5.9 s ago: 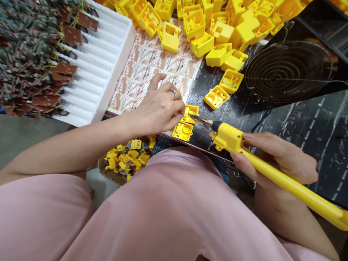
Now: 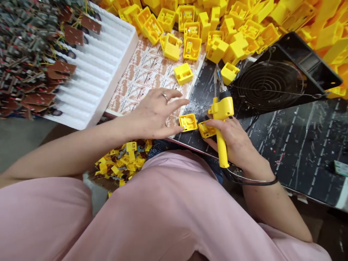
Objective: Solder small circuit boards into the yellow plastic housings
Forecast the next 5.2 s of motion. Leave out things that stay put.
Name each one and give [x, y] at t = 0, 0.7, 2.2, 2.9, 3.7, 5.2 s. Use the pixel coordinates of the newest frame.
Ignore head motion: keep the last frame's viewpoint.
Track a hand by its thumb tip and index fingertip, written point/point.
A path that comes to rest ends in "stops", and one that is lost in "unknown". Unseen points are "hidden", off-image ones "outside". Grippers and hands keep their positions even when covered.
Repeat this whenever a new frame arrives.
yellow soldering gun: [223, 109] [212, 108] [215, 115] [212, 111] [209, 112] [218, 105]
yellow plastic housing: [188, 123] [175, 98] [161, 117] stops
yellow plastic housing: [207, 129] [193, 124] [203, 118] [195, 122] [191, 124] [188, 124]
yellow plastic housing: hidden hidden [212, 126] hidden hidden [200, 133]
left hand: [182, 125]/[189, 102] [171, 92]/[184, 88] [148, 152]/[156, 146] [127, 149]/[131, 149] [48, 70]/[68, 59] [146, 106]/[154, 101]
right hand: [205, 136]/[204, 125] [194, 130]/[192, 121] [194, 132]/[204, 112] [193, 128]/[198, 119] [190, 130]/[194, 120] [184, 134]/[192, 120]

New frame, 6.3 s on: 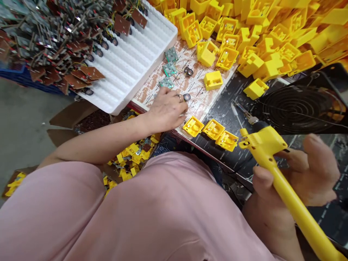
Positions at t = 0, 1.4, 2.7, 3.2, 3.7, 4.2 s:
yellow soldering gun: [265, 145] [236, 153] [238, 149] [234, 147] [233, 150] [231, 153]
left hand: [184, 116]/[180, 114] [189, 118]/[187, 122] [190, 117]/[184, 120] [189, 123]/[191, 115] [188, 120]/[186, 119] [190, 117]/[186, 121]
right hand: [247, 165]/[307, 139] [230, 165]/[256, 155] [230, 165]/[244, 157] [228, 161]/[256, 150] unknown

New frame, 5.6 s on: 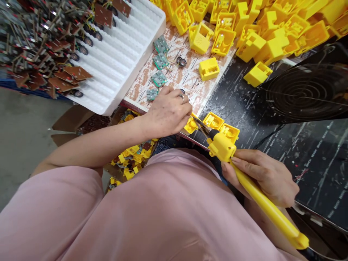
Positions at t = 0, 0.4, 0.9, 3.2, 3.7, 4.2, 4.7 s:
yellow soldering gun: [223, 147] [229, 147] [221, 146] [234, 149] [216, 148] [234, 146] [267, 122]
left hand: [189, 112]/[183, 115] [189, 112]/[183, 116] [190, 113]/[182, 115] [180, 118]/[178, 121] [180, 117]/[177, 121] [180, 117]/[178, 120] [151, 77]/[155, 81]
right hand: [224, 157]/[225, 162] [230, 160]/[229, 163] [223, 155]/[225, 163] [233, 160]/[255, 149] [217, 160]/[224, 163] [241, 169]/[242, 161] [233, 141]/[232, 135]

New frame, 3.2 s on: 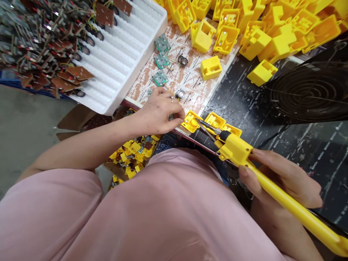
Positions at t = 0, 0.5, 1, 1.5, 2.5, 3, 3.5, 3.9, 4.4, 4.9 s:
yellow soldering gun: [235, 150] [217, 149] [236, 147] [271, 123] [255, 92] [317, 147] [249, 137] [230, 134] [231, 135] [256, 136]
yellow plastic housing: [191, 122] [193, 121] [192, 121] [186, 128] stops
yellow plastic housing: [215, 123] [215, 123] [215, 123] [215, 123] [215, 123] [205, 114] stops
yellow plastic housing: [233, 132] [233, 132] [233, 132] [229, 135] [228, 124] [232, 125] stops
small green circuit board: [151, 92] [151, 92] [151, 92] [151, 92] [173, 87] hidden hidden hidden hidden hidden
small green circuit board: [160, 78] [160, 78] [160, 78] [161, 78] hidden hidden [157, 94] stops
left hand: [180, 117]/[179, 121] [181, 117]/[178, 120] [181, 117]/[179, 120] [152, 76]/[156, 80] [184, 94]/[188, 95] [192, 107]/[193, 110] [195, 104]/[193, 105] stops
right hand: [234, 162]/[257, 151] [218, 161]/[224, 165] [242, 172]/[243, 163] [235, 142]/[234, 136] [212, 122]/[217, 114] outside/[343, 133] [238, 148]/[262, 141] [225, 143]/[239, 151] [230, 145]/[236, 153] [243, 151]/[269, 139]

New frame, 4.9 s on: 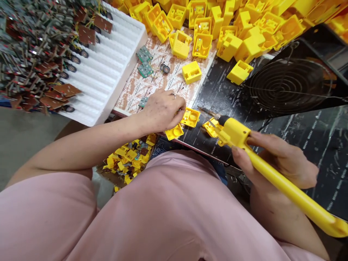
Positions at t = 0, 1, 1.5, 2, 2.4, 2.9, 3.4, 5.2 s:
yellow soldering gun: [235, 133] [236, 140] [218, 143] [221, 143] [217, 142] [215, 142] hidden hidden
yellow plastic housing: [190, 117] [190, 118] [192, 118] [192, 118] [192, 118] [192, 118] [192, 119] [186, 123]
yellow plastic housing: [212, 128] [212, 128] [212, 128] [212, 128] [212, 128] [212, 128] [212, 128] [194, 106]
left hand: [181, 108]/[179, 109] [183, 113]/[179, 116] [179, 118]/[177, 119] [180, 118]/[177, 118] [178, 118]/[176, 119] [179, 117]/[175, 118] [178, 117]/[174, 117] [183, 102]/[183, 105]
right hand: [228, 149]/[244, 136] [229, 151]/[248, 136] [218, 154]/[227, 159] [221, 156]/[230, 162] [216, 155]/[226, 159] [215, 154]/[223, 158] unknown

